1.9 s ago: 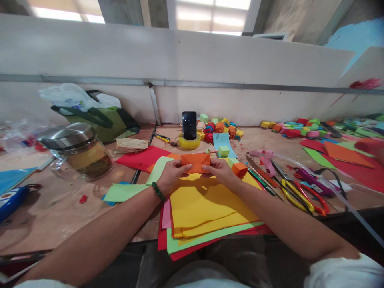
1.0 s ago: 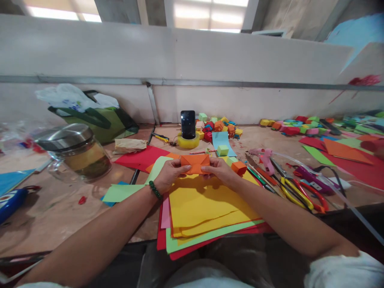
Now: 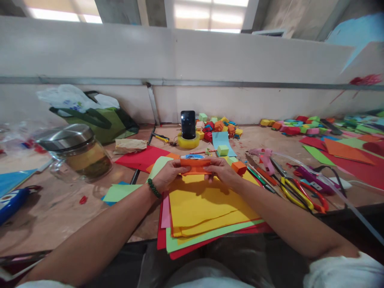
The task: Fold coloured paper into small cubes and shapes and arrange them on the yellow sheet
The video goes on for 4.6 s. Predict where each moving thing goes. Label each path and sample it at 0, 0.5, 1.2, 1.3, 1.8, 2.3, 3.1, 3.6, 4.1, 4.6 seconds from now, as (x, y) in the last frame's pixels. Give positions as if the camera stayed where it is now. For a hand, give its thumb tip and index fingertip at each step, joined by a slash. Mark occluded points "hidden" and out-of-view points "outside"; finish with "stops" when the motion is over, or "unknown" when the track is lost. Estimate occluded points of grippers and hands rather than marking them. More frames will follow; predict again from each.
folded orange paper: (196, 166) (196, 165) (196, 170) (196, 170) (198, 176) (200, 170) (200, 177) stops
left hand: (194, 170)/(193, 166) (189, 166)/(188, 170) (193, 173)/(188, 175) (194, 173)/(189, 175) (200, 179)/(196, 180) (198, 173)/(201, 170) (201, 172)/(198, 180) (200, 173)/(197, 185) (203, 179)/(198, 187) (205, 185)/(201, 187)
right hand: (203, 169)/(197, 164) (208, 169)/(201, 167) (210, 174)/(200, 174) (209, 174)/(201, 174) (197, 188)/(194, 184) (199, 181)/(198, 181) (197, 187)/(202, 187) (198, 187)/(201, 191) (198, 189)/(204, 193) (197, 190)/(202, 193)

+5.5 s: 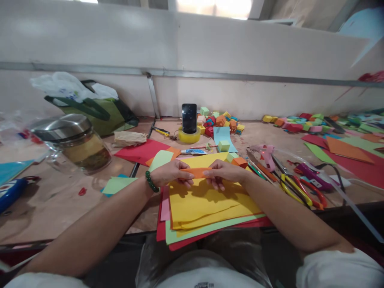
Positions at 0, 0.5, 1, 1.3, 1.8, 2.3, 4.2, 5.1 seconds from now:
folded orange paper: (197, 173) (198, 178) (196, 177) (199, 173) (198, 175) (197, 170) (200, 165) (199, 164)
left hand: (200, 179)/(191, 179) (199, 186)/(194, 186) (204, 187)/(199, 188) (202, 182)/(199, 186) (202, 183)/(197, 186) (203, 179)/(192, 181) unknown
right hand: (202, 174)/(210, 185) (203, 182)/(212, 189) (197, 177)/(199, 179) (198, 173)/(198, 176) (204, 173)/(201, 174) (212, 159)/(211, 162) (205, 162)/(209, 163) (201, 170)/(205, 171)

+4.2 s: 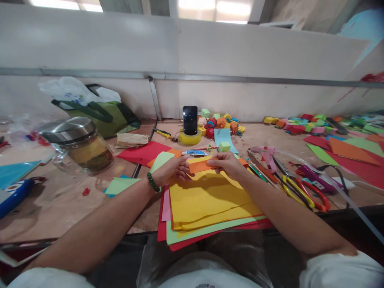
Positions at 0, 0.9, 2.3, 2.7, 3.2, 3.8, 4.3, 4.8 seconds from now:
folded orange paper: (200, 166) (199, 165) (199, 171) (200, 171) (201, 171) (203, 170) (205, 171) (209, 175)
right hand: (206, 163)/(209, 164) (201, 171)/(206, 172) (200, 174)/(202, 177) (200, 173)/(197, 168) (199, 175)/(198, 167) (200, 172)/(198, 166) (202, 172)/(199, 166) (207, 175)/(203, 163)

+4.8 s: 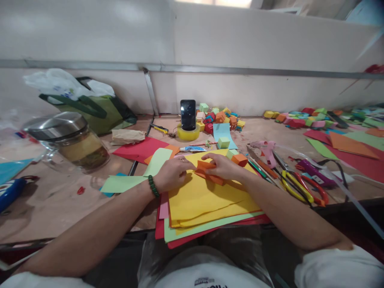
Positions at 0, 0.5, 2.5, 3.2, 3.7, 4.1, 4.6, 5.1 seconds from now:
left hand: (182, 171)/(195, 170) (190, 175)/(199, 177) (188, 174)/(197, 176) (191, 175)/(196, 177) (190, 175)/(194, 177) (191, 175)/(194, 177) (196, 180)/(200, 182) (193, 179)/(198, 181)
right hand: (206, 171)/(202, 159) (206, 170)/(203, 159) (210, 178)/(200, 177) (207, 178)/(201, 179) (220, 181)/(218, 190) (220, 184)/(222, 193) (228, 187)/(227, 193) (234, 186)/(228, 191)

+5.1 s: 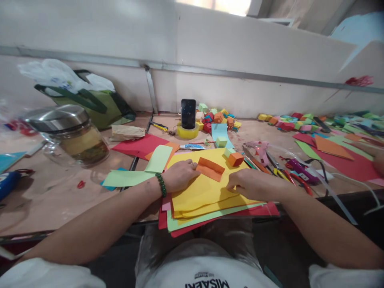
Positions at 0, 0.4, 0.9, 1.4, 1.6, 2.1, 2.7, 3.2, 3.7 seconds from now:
folded orange paper: (210, 169) (207, 167) (201, 166) (199, 162) (199, 163) (197, 166) (196, 161) (200, 165) (200, 152)
left hand: (193, 175)/(197, 177) (194, 171)/(199, 169) (193, 167)/(195, 170) (199, 163)/(198, 168) (202, 162)/(197, 169) (201, 160)/(190, 168) (194, 156)/(187, 163) (195, 160)/(190, 167) (190, 147)/(188, 151)
right hand: (232, 181)/(225, 186) (206, 164)/(209, 164) (203, 169)/(202, 167) (200, 163)/(202, 156) (199, 164)/(200, 157) (198, 169)/(197, 160) (202, 166)/(202, 159) (202, 161)/(206, 165) (208, 150)/(210, 155)

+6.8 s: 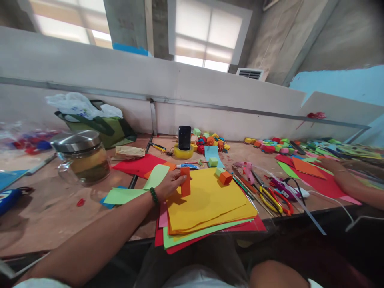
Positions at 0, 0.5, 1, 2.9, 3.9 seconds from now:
folded orange paper: (185, 182) (184, 182) (183, 175) (191, 176) (191, 176)
left hand: (189, 176)/(190, 181) (192, 178)/(193, 180) (188, 177)/(189, 183) (193, 178)/(194, 180) (184, 171)/(189, 167)

